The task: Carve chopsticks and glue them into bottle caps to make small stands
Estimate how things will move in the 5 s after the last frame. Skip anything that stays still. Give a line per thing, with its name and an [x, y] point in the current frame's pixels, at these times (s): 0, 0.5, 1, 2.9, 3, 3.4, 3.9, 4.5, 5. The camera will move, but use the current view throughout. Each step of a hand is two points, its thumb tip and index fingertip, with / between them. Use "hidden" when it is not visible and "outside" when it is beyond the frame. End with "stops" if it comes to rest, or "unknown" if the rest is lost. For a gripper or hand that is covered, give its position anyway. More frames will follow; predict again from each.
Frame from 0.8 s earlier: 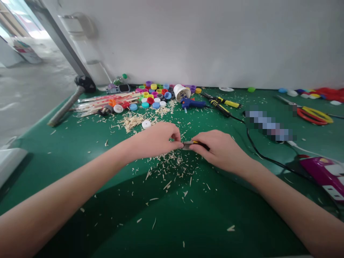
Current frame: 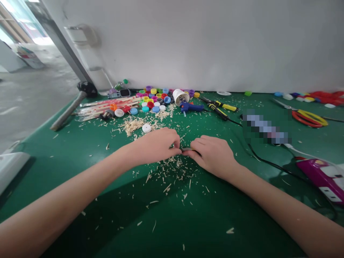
yellow and black utility knife: [187, 150] [193, 147] [207, 134] [196, 155] [196, 154] [187, 147] [189, 147] [194, 144] [193, 145]
white bottle cap with hole: [147, 128] [147, 129] [170, 154] [169, 141] stops
wooden chopstick: hidden hidden hidden hidden hidden hidden hidden [98, 102] [79, 94]
wooden chopstick: hidden hidden hidden hidden hidden hidden hidden [98, 102] [79, 94]
clear and red chopstick wrapper: hidden hidden hidden hidden hidden hidden hidden [98, 102] [79, 94]
left hand: [181, 148]/[175, 148] [151, 132]/[147, 127] [165, 157]/[169, 155] [84, 115]/[81, 110] [84, 115]/[81, 110] [83, 110]/[82, 104] [99, 109]/[97, 107] [88, 105]/[89, 103] unknown
right hand: [186, 151]/[197, 153] [186, 148]/[197, 151] [199, 132]/[211, 139] [174, 162]/[174, 154] [175, 160]/[175, 152] [180, 151]/[183, 145] [182, 151]/[184, 146] [188, 146]/[189, 144] [188, 147]/[189, 145]

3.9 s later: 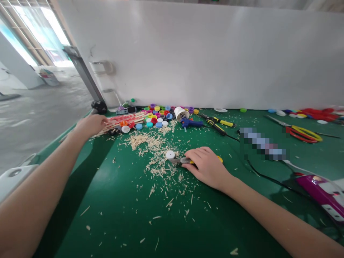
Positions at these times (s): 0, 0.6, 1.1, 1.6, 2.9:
yellow and black utility knife: [190, 161] [195, 159] [194, 159] [196, 161] [198, 152]
wooden chopstick: hidden [109, 119] [96, 114] [73, 106] [184, 158]
wooden chopstick: hidden [109, 119] [96, 114] [73, 106] [184, 157]
clear and red chopstick wrapper: hidden [109, 119] [96, 114] [73, 106] [175, 158]
left hand: [109, 124]/[108, 123] [101, 122]/[102, 120] unknown
right hand: [184, 165]/[186, 161] [189, 161]/[190, 158] [189, 161]/[190, 159] [190, 163]/[193, 161] [200, 152]/[205, 154]

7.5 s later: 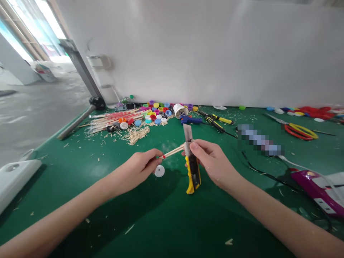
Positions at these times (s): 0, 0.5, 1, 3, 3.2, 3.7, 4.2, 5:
yellow and black utility knife: [192, 163] [189, 171] [190, 170] [256, 194] [240, 183] [200, 162] [203, 161] [204, 157]
wooden chopstick: [168, 154] [172, 162] [171, 160] [223, 175] [200, 162] [174, 151] [172, 148] [174, 141]
wooden chopstick: [168, 153] [172, 161] [171, 159] [227, 173] [200, 160] [174, 149] [151, 136] [145, 136]
clear and red chopstick wrapper: [162, 156] [166, 164] [164, 163] hidden hidden [17, 154] stops
left hand: [162, 159]/[162, 165] [163, 167]/[167, 166] [162, 164]/[165, 165] unknown
right hand: [190, 143]/[188, 155] [190, 154]/[180, 159] [187, 149]/[179, 159] [263, 165]/[254, 170] [248, 157]/[237, 160] [200, 139]/[192, 143] [204, 138]/[197, 141] [207, 136]/[201, 140]

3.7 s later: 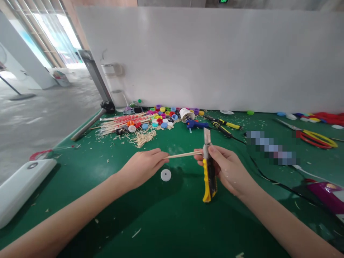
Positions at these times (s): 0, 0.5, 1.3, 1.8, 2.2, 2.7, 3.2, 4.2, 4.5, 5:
yellow and black utility knife: [209, 168] [211, 167] [212, 163] [211, 168] [214, 168] [211, 178] [215, 191] [190, 185] [185, 181] [183, 186]
white bottle cap with hole: [166, 175] [166, 175] [169, 172] [167, 169] [165, 160] stops
wooden chopstick: [182, 156] [179, 152] [181, 145] [178, 153] [182, 149] [173, 151] [165, 161] [172, 195] [165, 187] [167, 201]
wooden chopstick: [182, 154] [158, 140] [154, 140] [154, 140] [154, 140] [154, 140] [154, 140] hidden hidden hidden
left hand: [167, 159]/[167, 159] [150, 147]/[151, 146] [168, 177]/[169, 175] [168, 174]/[171, 169] [161, 157]/[164, 146] [157, 149]/[156, 148] [134, 129]/[140, 130] [192, 138]/[179, 156] [181, 137]/[188, 131] [207, 140]/[187, 153]
right hand: [208, 145]/[200, 149] [211, 144]/[204, 146] [214, 142]/[208, 145] [213, 143]/[206, 148] [216, 144]/[210, 148] [210, 151]/[202, 156] [211, 160]/[203, 168] [181, 192]/[184, 175] [177, 184]/[182, 171] [177, 186]/[181, 174]

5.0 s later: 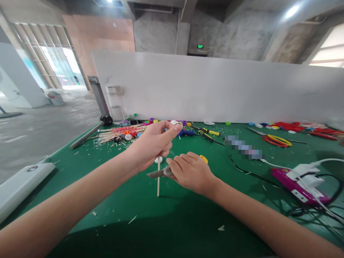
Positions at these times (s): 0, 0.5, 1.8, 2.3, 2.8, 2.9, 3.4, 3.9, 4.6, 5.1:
yellow and black utility knife: [172, 170] [170, 173] [175, 167] [177, 167] [185, 154] [179, 156] [181, 155] [177, 156] [180, 155] [180, 154]
wooden chopstick: [159, 166] [161, 168] [157, 164] [160, 165] [169, 152] [169, 153] [166, 153] stops
left hand: [181, 125]/[171, 134] [184, 131]/[170, 134] [177, 125]/[165, 133] [189, 125]/[171, 132] [191, 119]/[176, 123] [191, 119]/[176, 123] [184, 118]/[171, 122] [184, 118]/[171, 122] [186, 118]/[172, 123] [187, 119]/[173, 124]
right hand: [167, 169]/[170, 161] [166, 173]/[172, 166] [170, 167]/[178, 166] [173, 165]/[180, 163] [179, 154]/[185, 153] [175, 156]/[182, 155] [176, 155]/[183, 156] [175, 156]/[182, 156] [177, 155]/[184, 154] [178, 155]/[185, 155]

